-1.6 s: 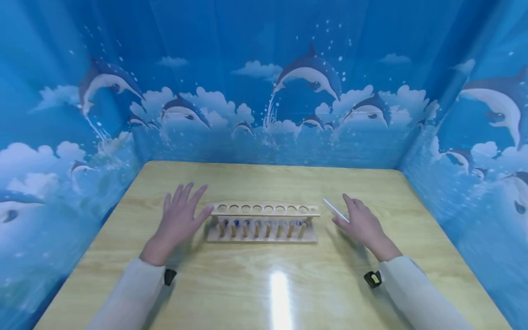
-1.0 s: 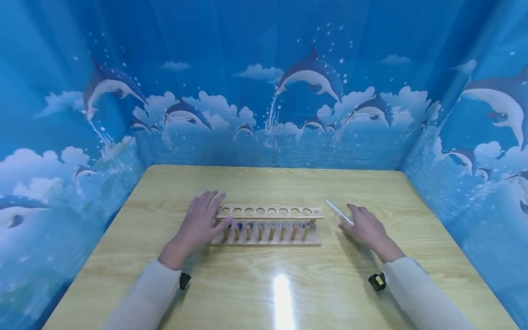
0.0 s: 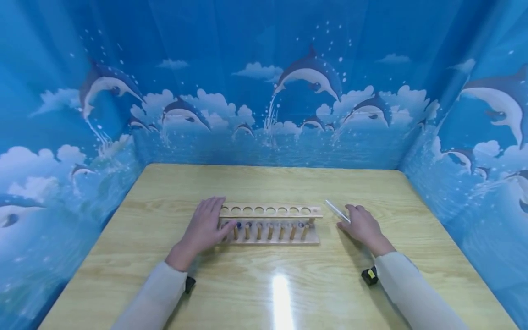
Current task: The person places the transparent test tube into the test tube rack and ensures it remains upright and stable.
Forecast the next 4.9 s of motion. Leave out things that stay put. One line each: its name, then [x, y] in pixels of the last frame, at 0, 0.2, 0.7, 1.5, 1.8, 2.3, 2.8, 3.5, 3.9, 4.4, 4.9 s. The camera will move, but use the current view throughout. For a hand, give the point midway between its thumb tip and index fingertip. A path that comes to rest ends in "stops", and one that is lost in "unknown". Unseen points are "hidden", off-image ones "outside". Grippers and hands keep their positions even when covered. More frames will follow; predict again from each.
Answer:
transparent test tube: [341, 214] [341, 214] [341, 214] [341, 214] [341, 214] [340, 213] [340, 211] [339, 197] [339, 194] [338, 189] [335, 184]
right hand: [342, 215] [342, 214] [343, 216] [345, 217] [344, 218] [343, 220] [343, 215] [337, 200] [338, 196] [336, 190] [334, 186]

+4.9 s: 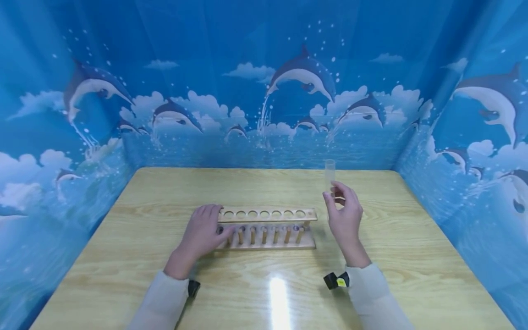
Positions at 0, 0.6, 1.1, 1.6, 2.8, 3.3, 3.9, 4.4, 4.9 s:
transparent test tube: [329, 186] [334, 186] [336, 189] [333, 189] [319, 187] [313, 190] [309, 192] stops
right hand: [328, 188] [333, 188] [332, 191] [329, 190] [315, 190] [310, 191] [306, 192] stops

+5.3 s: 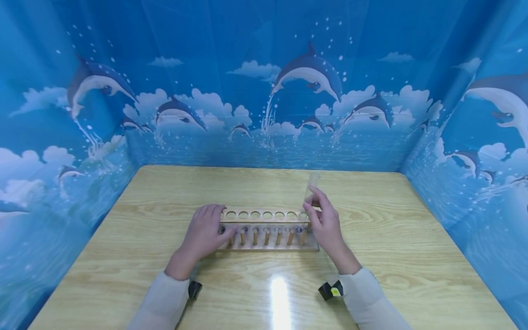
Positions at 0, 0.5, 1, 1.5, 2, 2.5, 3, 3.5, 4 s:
transparent test tube: [309, 195] [307, 197] [306, 199] [305, 204] [305, 206] stops
right hand: [307, 195] [306, 196] [304, 198] [303, 200] [302, 203] stops

